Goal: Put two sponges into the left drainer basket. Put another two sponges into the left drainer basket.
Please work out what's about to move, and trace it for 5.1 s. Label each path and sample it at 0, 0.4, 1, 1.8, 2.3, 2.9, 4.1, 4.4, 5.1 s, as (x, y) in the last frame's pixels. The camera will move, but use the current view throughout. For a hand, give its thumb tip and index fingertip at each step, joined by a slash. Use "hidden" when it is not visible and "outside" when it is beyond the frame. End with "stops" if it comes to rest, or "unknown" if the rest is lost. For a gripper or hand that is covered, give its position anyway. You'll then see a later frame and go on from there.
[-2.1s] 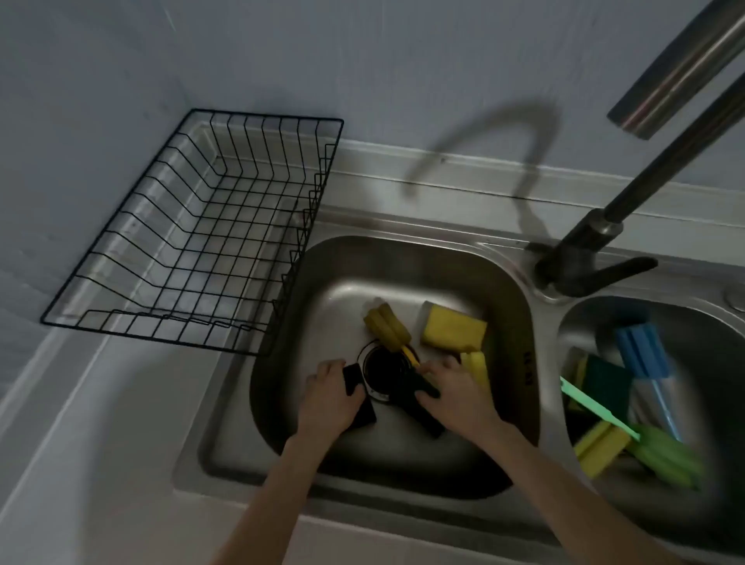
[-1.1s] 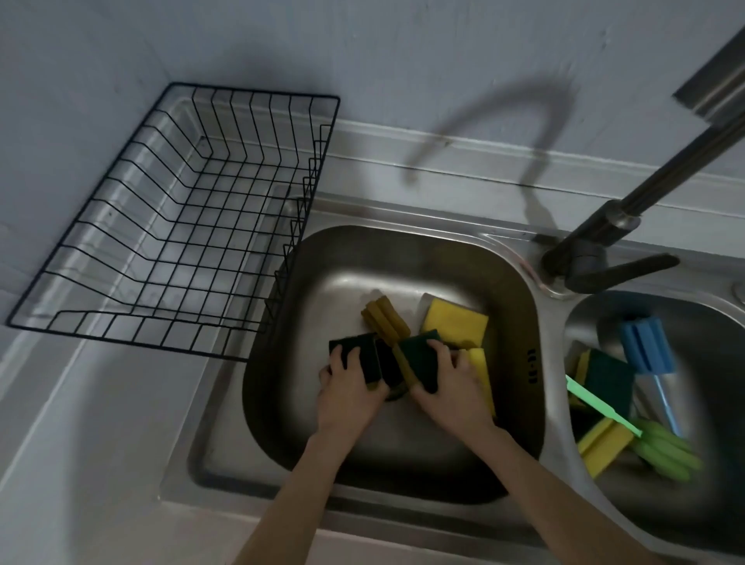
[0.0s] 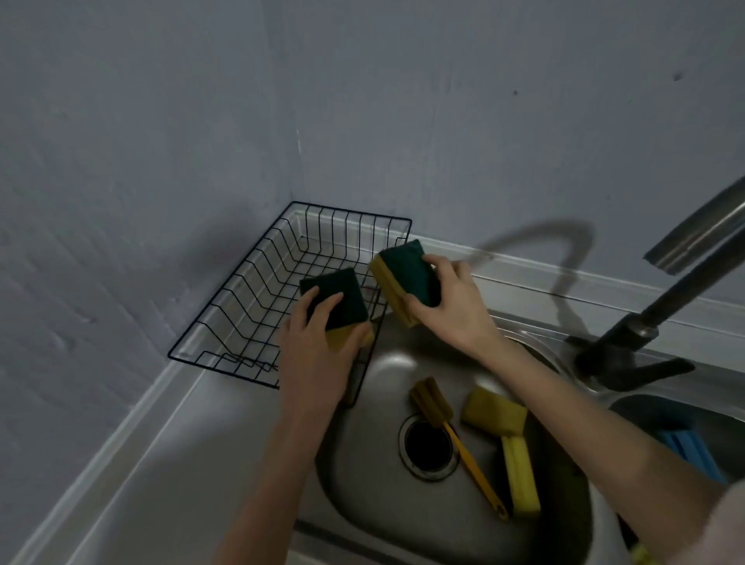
yellow sponge with green scouring pad: (405, 280) (343, 260) (310, 252) (318, 247) stops
yellow sponge with green scouring pad: (336, 305) (301, 278) (292, 275) stops
yellow sponge with green scouring pad: (519, 475) (519, 475) (519, 475) (519, 475) (519, 475) (519, 475) (519, 475) (510, 481) (501, 478)
left hand: (361, 320)/(332, 286) (320, 281)/(298, 259) (310, 275)/(291, 257) (306, 277)/(291, 255) (322, 290)/(299, 271) (323, 290)/(306, 264) (474, 414)/(477, 396) (487, 431)/(486, 406) (487, 433)/(470, 406)
right hand: (400, 293)/(419, 248) (340, 260)/(352, 225) (312, 257)/(315, 233) (309, 257)/(312, 266) (319, 261)/(322, 263) (328, 261)/(328, 263) (498, 408)/(506, 374) (498, 445)/(515, 423) (493, 446)/(512, 417)

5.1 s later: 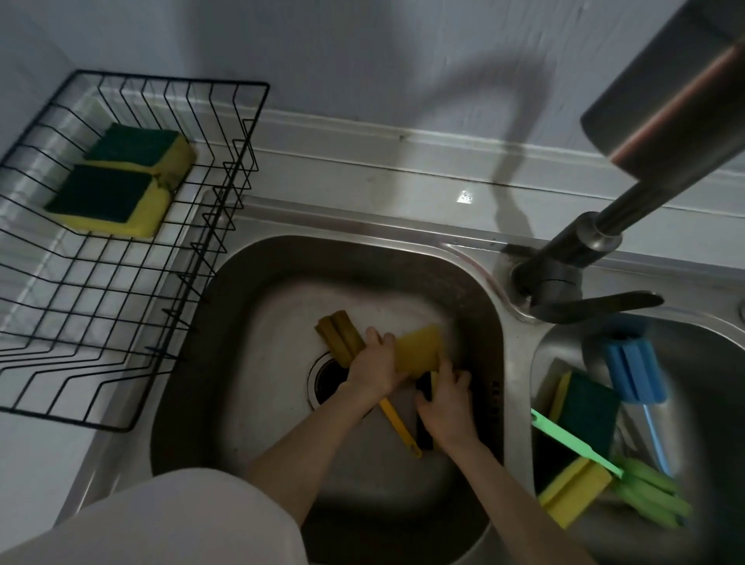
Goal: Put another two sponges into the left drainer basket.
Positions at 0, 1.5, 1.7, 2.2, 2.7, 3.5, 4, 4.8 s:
yellow sponge with green scouring pad: (416, 352) (84, 294) outside outside outside outside (32, 316) (60, 316)
yellow sponge with green scouring pad: (431, 405) (305, 311) (235, 255) (78, 211) (68, 243) (73, 244) (75, 250) (75, 250)
left hand: (409, 369)/(392, 338) (64, 351)/outside outside outside outside outside outside (5, 319)/(8, 293)
right hand: (411, 387)/(439, 348) (298, 304)/(324, 278) (214, 248)/(254, 231) (51, 222)/(93, 228) (54, 252)/(96, 264) (51, 256)/(106, 277) (24, 302)/(71, 306) (57, 304)/(108, 282)

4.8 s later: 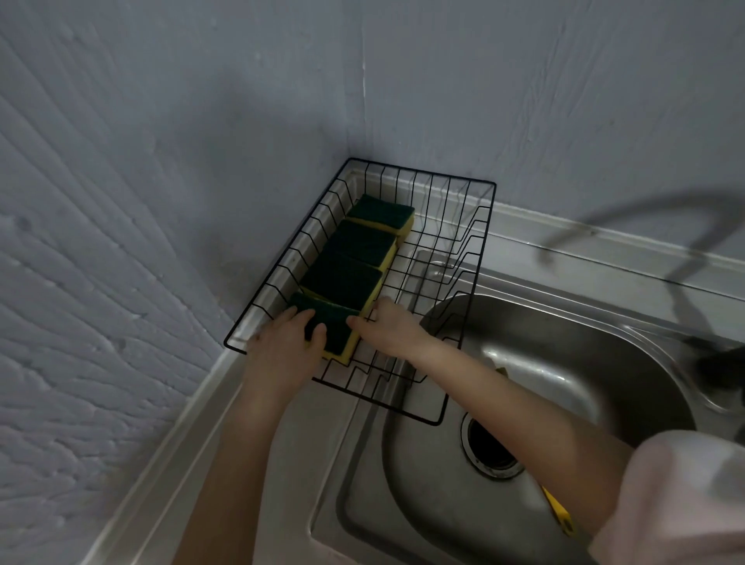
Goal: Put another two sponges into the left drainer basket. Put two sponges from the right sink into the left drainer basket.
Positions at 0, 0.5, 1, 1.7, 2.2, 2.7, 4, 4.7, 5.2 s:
yellow sponge with green scouring pad: outside outside outside outside outside outside outside (573, 374) (480, 286)
yellow sponge with green scouring pad: hidden hidden outside outside outside outside (710, 513) (526, 422) (437, 336)
left hand: (321, 323)/(309, 303) (381, 345)/(370, 308) (549, 460)/(530, 397) outside outside outside outside/(684, 485) (531, 441)/(520, 387) (447, 350)/(440, 308)
right hand: (346, 318)/(360, 308) (445, 343)/(455, 293) (604, 467)/(610, 400) outside outside outside outside (562, 391)/(584, 338) (473, 302)/(502, 255)

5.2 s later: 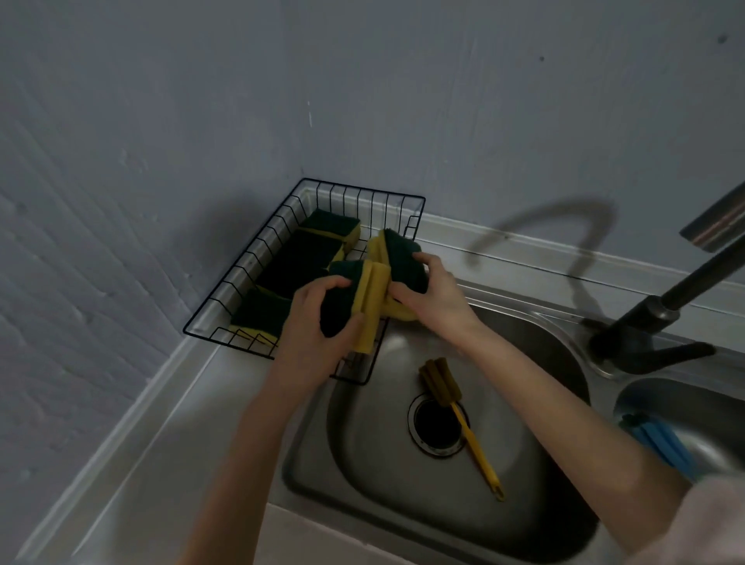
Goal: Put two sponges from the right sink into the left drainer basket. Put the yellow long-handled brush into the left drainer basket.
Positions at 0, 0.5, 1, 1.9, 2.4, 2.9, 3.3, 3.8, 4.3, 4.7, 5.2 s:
yellow sponge with green scouring pad: (396, 270) (350, 213) (324, 208) stops
yellow sponge with green scouring pad: (355, 304) (293, 255) (289, 249) (314, 242) (311, 238) (314, 233) (307, 233) stops
left hand: (362, 313)/(353, 279) (294, 250)/(281, 236) (294, 243)/(282, 230) (303, 245)/(303, 225) (292, 240)/(301, 225) (305, 231)/(305, 211) (346, 250)/(348, 222) (446, 346)/(450, 305) (482, 398)/(485, 362) (464, 420)/(466, 395) (467, 429)/(469, 412)
right hand: (387, 280)/(413, 246) (350, 221)/(359, 193) (331, 215)/(326, 187) (324, 219)/(324, 222) (323, 229)/(334, 233) (335, 219)/(341, 221) (372, 240)/(381, 217) (482, 328)/(488, 298) (515, 395)/(515, 366) (494, 429)/(493, 412) (477, 442)/(478, 445)

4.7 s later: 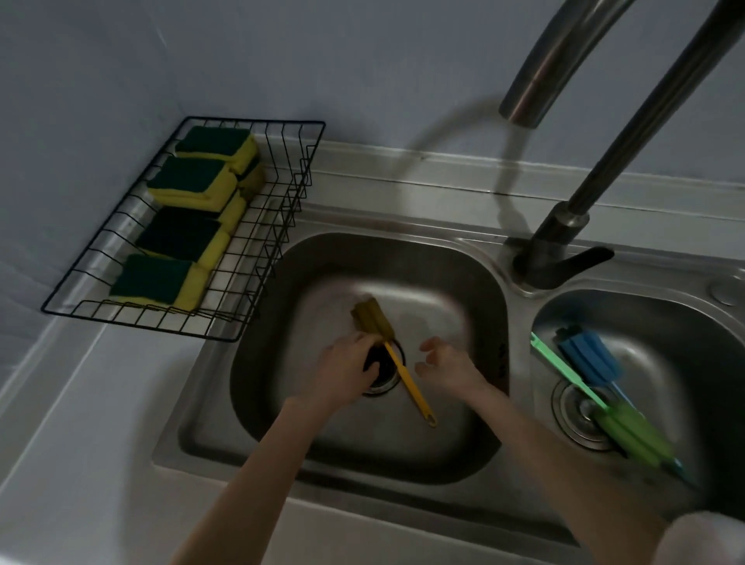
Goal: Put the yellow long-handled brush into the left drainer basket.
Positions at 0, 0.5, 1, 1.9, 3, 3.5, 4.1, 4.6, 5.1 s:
yellow long-handled sponge brush: (395, 358) (396, 362) (394, 348) (373, 271) (313, 141) (328, 154) (316, 139) (306, 148) (306, 148)
left hand: (377, 362)/(382, 336) (397, 368)/(402, 351) (392, 353)/(403, 338) (324, 292)/(311, 236) (269, 167)/(260, 140) (287, 174)/(280, 150) (269, 170)/(271, 152) (283, 258)/(288, 244) (426, 356)/(423, 348)
right hand: (414, 365)/(418, 348) (410, 379)/(414, 381) (407, 358)/(405, 361) (423, 298)/(405, 286) (332, 83)/(319, 83) (352, 108)/(337, 110) (331, 166)/(337, 159) (375, 280)/(376, 261) (512, 362)/(500, 341)

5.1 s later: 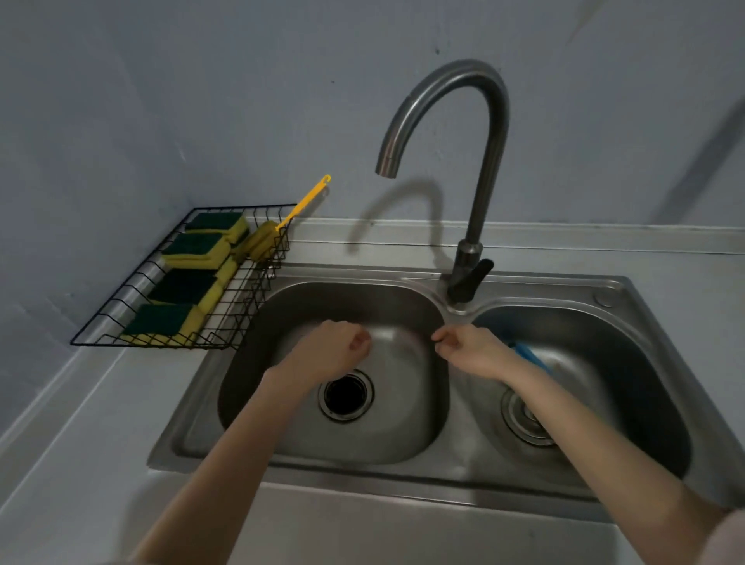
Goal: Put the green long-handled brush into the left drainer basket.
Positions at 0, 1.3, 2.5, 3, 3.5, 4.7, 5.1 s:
green long-handled sponge brush: hidden (561, 384) (374, 301) (232, 272) (184, 227) (252, 206) (248, 206)
left hand: (369, 339)/(370, 339) (557, 416)/(547, 417) (386, 354)/(368, 324) (264, 332)/(263, 289) (214, 287)/(224, 252) (246, 258)/(255, 239) (247, 253)/(250, 236)
right hand: (434, 342)/(429, 334) (546, 406)/(542, 402) (379, 338)/(379, 322) (284, 256)/(282, 264) (283, 188)/(276, 191) (303, 213)/(299, 214) (310, 247)/(314, 242)

